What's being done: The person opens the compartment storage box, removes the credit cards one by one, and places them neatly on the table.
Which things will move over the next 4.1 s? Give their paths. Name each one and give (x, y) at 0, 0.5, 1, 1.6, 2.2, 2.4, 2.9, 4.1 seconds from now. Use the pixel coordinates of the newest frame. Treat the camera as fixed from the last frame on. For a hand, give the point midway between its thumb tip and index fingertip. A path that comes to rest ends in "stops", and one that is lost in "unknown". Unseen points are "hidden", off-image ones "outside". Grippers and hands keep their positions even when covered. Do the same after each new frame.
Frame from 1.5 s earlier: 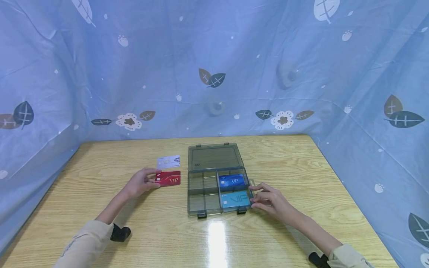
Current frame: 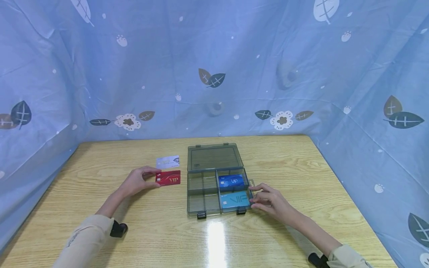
left hand: (160, 179) (159, 179) (158, 180) (160, 175) (188, 185) (198, 189) (214, 197) (228, 203)

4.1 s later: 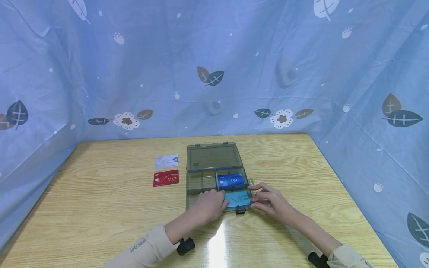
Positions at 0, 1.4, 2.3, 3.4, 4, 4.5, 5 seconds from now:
left hand: (228, 202) (226, 207) (226, 208) (228, 200) (231, 190) (236, 197) (236, 195)

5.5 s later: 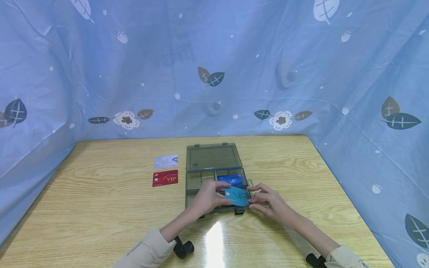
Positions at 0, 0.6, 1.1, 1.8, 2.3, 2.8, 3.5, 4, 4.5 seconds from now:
light blue VIP card: (236, 196) (229, 194) (223, 193) (215, 196) (206, 196) (200, 200) (185, 202) (171, 199) (160, 200)
left hand: (233, 196) (223, 195) (215, 194) (206, 197) (197, 198) (191, 200) (176, 203) (161, 200) (151, 201)

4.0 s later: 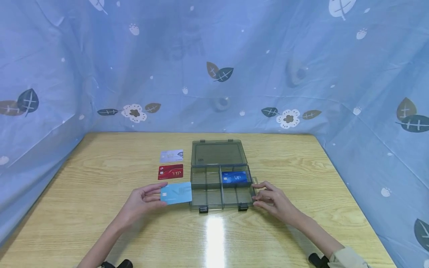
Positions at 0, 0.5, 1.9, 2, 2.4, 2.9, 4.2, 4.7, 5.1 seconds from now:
light blue VIP card: (176, 193) (166, 194) (167, 191) stops
left hand: (166, 194) (156, 194) (158, 191) (159, 191) (160, 193) (160, 193) (161, 192) (162, 183) (176, 182)

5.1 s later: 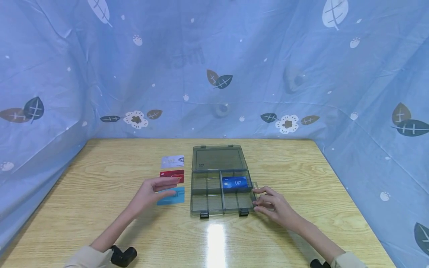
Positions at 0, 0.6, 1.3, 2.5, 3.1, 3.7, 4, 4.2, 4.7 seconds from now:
dark blue VIP card: (235, 182) (235, 182) (235, 182) (236, 182) (236, 182) (237, 182) (237, 183) (237, 182) (235, 174)
left hand: (177, 187) (204, 183) (227, 181) (228, 182) (228, 178) (226, 187) (227, 180) (228, 179) (229, 170)

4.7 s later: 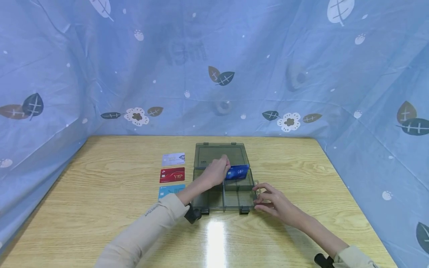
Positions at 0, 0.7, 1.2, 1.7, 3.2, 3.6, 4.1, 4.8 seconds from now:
dark blue VIP card: (237, 172) (241, 177) (238, 177) (235, 176) (201, 169) (191, 171) (183, 178) (172, 192)
left hand: (230, 168) (241, 178) (237, 177) (232, 176) (194, 169) (183, 172) (174, 179) (164, 192)

